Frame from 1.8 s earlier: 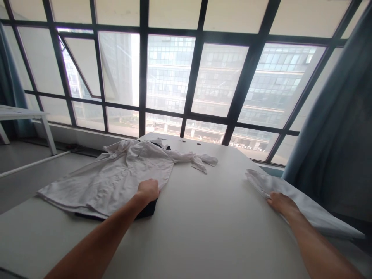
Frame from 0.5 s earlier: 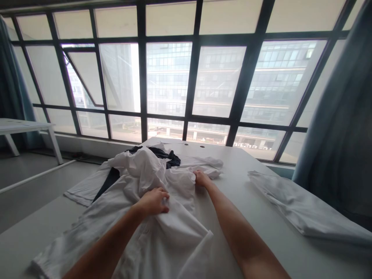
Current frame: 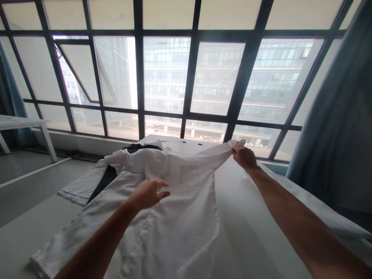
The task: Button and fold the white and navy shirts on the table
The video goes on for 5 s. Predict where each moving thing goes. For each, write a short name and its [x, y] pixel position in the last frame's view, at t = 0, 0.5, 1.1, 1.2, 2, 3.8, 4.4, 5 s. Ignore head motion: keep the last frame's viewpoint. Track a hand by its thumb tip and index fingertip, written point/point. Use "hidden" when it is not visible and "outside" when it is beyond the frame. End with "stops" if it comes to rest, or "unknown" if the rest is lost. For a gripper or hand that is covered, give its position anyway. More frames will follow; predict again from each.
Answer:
white button-up shirt with chest pocket: [163, 213] [217, 226] [217, 226] [219, 243] [223, 272] [198, 213] [199, 200] [216, 228]
left hand: [170, 195]/[169, 188] [176, 217]/[181, 202] [177, 240]/[186, 209] [179, 237]/[186, 207] [179, 267]/[181, 229] [184, 209]/[183, 195] [191, 214]/[192, 200] [202, 212]/[199, 198]
right hand: [235, 151]/[234, 150] [228, 182]/[227, 177] [226, 226]/[225, 213] [225, 227]/[225, 214] [223, 264]/[219, 238] [239, 176]/[243, 172] [254, 154]/[262, 143] [235, 194]/[233, 188]

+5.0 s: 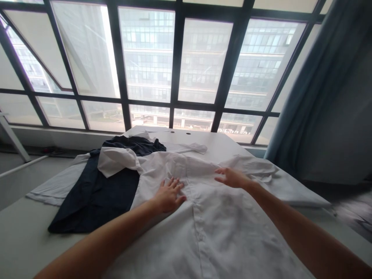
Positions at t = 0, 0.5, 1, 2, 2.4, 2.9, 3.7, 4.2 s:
white button-up shirt with chest pocket: [195, 213] [200, 235] [194, 218] [195, 218] [195, 214] [196, 209] [196, 212] [195, 213]
left hand: [186, 198]/[185, 186] [185, 228]/[186, 215] [187, 190]/[188, 189] [186, 191]/[184, 194] [189, 187]/[188, 190] [190, 187]/[188, 190] [190, 187]/[190, 192] [194, 185]/[191, 192]
right hand: [218, 179]/[216, 173] [206, 207]/[205, 198] [189, 193]/[194, 195] [191, 189]/[192, 192] [190, 187]/[193, 191] [191, 187]/[195, 192] [194, 191]/[193, 191] [190, 190]/[191, 192]

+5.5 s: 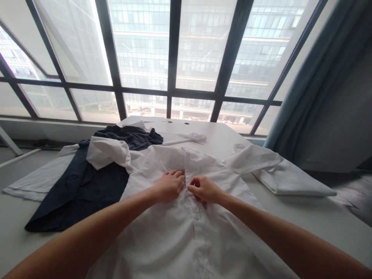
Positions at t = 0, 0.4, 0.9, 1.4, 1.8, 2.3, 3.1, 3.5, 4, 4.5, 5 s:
white button-up shirt with chest pocket: [193, 211] [191, 203] [190, 198] [190, 201] [190, 199] [190, 202] [190, 201] [191, 201] [187, 198] [188, 197] [187, 191]
left hand: [183, 182]/[187, 177] [183, 169]/[183, 171] [187, 166]/[182, 171] [188, 166]/[185, 171] [188, 165]/[185, 170] [189, 164]/[185, 171] [186, 165]/[185, 168] [186, 172]/[184, 163] [165, 154]/[168, 148] [166, 158]/[165, 154] [176, 155]/[184, 147]
right hand: [188, 185]/[190, 188] [182, 163]/[188, 171] [186, 164]/[188, 169] [187, 165]/[189, 171] [188, 166]/[188, 170] [186, 168]/[187, 170] [187, 166]/[189, 170] [189, 168]/[190, 161] [200, 161]/[197, 155] [199, 163]/[202, 163] [188, 155]/[184, 141]

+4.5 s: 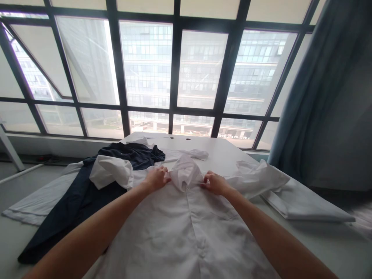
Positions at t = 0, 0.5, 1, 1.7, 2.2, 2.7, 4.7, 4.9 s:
white button-up shirt with chest pocket: [192, 221] [191, 213] stops
left hand: [169, 177]/[167, 172] [178, 173]/[186, 164] [177, 167]/[178, 165] [173, 168]/[173, 172] [174, 163]/[172, 161] [176, 164]/[174, 163] [177, 165]/[176, 161] [178, 172]/[178, 168]
right hand: [202, 181]/[205, 182] [191, 173]/[187, 159] [189, 171]/[191, 170] [181, 176]/[190, 176] [179, 178]/[183, 175] [179, 179]/[181, 181] [198, 172]/[205, 175] [198, 172]/[204, 174]

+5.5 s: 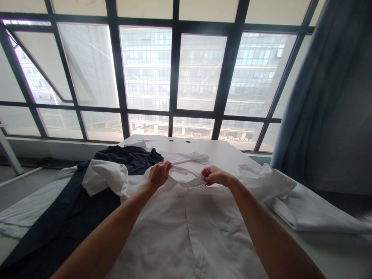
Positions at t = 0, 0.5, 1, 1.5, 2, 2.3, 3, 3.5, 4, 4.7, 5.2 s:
white button-up shirt with chest pocket: [189, 226] [191, 227] [192, 227] [192, 227] [192, 230] [192, 229] [191, 229] [190, 228] [190, 229] [189, 226] [186, 212]
left hand: [172, 166]/[173, 166] [192, 180]/[190, 177] [193, 185]/[191, 186] [196, 191]/[197, 188] [197, 194]/[198, 193] [202, 195]/[198, 196] [180, 172]/[183, 169] [171, 165]/[172, 166] [161, 170]/[160, 171] [151, 171]/[149, 171] [146, 148]/[142, 148]
right hand: [201, 183]/[202, 178] [198, 172]/[197, 166] [197, 169]/[197, 165] [195, 165]/[196, 166] unknown

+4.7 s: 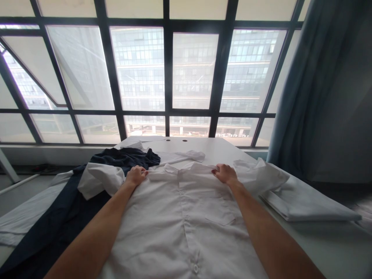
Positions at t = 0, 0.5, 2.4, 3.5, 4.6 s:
white button-up shirt with chest pocket: [186, 223] [182, 210] [183, 229] [178, 245] [183, 244]
left hand: [147, 171]/[146, 172] [140, 149]/[137, 149] [125, 164]/[126, 167] unknown
right hand: [214, 171]/[216, 171] [216, 149]/[218, 151] [214, 204]/[214, 196] [198, 188]/[198, 197] outside/[241, 268]

